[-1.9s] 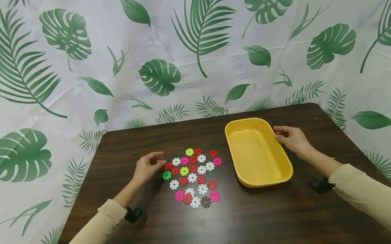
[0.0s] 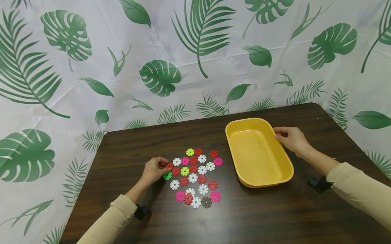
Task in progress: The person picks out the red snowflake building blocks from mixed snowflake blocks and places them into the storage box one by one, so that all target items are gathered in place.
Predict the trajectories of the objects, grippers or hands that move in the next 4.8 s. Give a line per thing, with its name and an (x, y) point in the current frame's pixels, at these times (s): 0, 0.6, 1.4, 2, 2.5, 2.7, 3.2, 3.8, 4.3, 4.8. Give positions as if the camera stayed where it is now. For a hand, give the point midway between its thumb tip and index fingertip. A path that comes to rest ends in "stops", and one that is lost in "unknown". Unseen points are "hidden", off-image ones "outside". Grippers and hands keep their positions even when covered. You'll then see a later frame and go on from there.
red snowflake block: (169, 166) (168, 165) (169, 166) (177, 153) (210, 135) (223, 132) (249, 129) (258, 131) (257, 134) (258, 135)
left hand: (171, 166) (171, 166) (170, 165) (178, 150) (211, 134) (224, 131) (250, 128) (258, 131) stops

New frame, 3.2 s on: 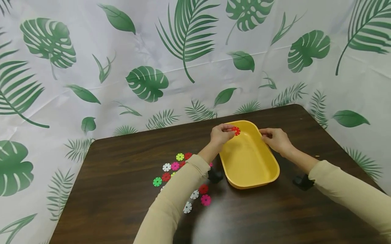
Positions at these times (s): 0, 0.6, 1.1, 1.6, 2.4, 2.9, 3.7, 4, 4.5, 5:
red snowflake block: (236, 131) (244, 133) (244, 136) stops
left hand: (237, 130) (245, 133) (244, 135) (245, 135) (243, 134) (251, 130) (223, 138) (209, 146) (183, 161) (167, 172)

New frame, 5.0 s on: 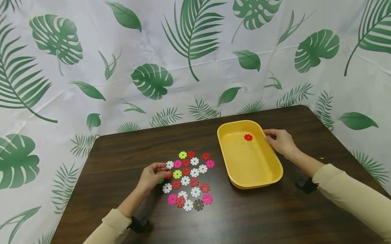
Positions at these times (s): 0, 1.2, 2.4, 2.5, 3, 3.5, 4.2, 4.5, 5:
red snowflake block: (169, 176) (168, 175) (169, 175) (169, 175) (170, 174) (171, 174) (174, 163) (187, 152) (229, 136)
left hand: (170, 169) (170, 175) (172, 175) (172, 175) (172, 174) (172, 174) (176, 162) (189, 151) (229, 136)

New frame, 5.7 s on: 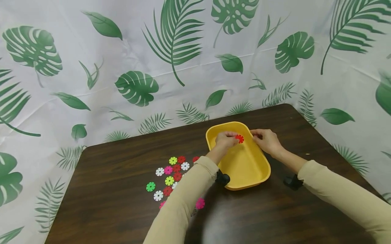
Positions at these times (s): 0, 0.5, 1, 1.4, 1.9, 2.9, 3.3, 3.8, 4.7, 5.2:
left hand: (240, 139) (242, 143) (242, 145) (241, 144) (241, 143) (215, 143) (195, 154) (173, 169) (169, 189) (170, 190)

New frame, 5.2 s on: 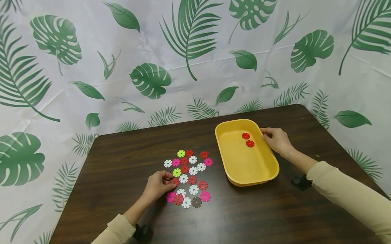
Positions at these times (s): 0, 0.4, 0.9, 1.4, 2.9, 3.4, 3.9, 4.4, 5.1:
red snowflake block: (175, 182) (175, 182) (175, 181) (176, 182) (235, 145) (252, 148) (254, 150) stops
left hand: (177, 182) (177, 182) (177, 181) (178, 181) (235, 144) (252, 147) (254, 149) stops

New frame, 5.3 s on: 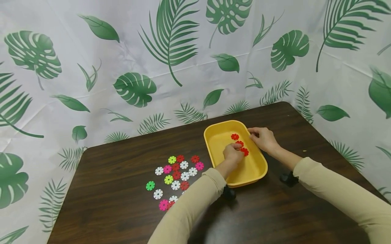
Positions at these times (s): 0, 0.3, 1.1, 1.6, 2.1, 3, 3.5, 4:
left hand: (244, 151) (243, 150) (241, 148) (225, 150) (197, 166) (172, 195) (175, 201) (174, 204)

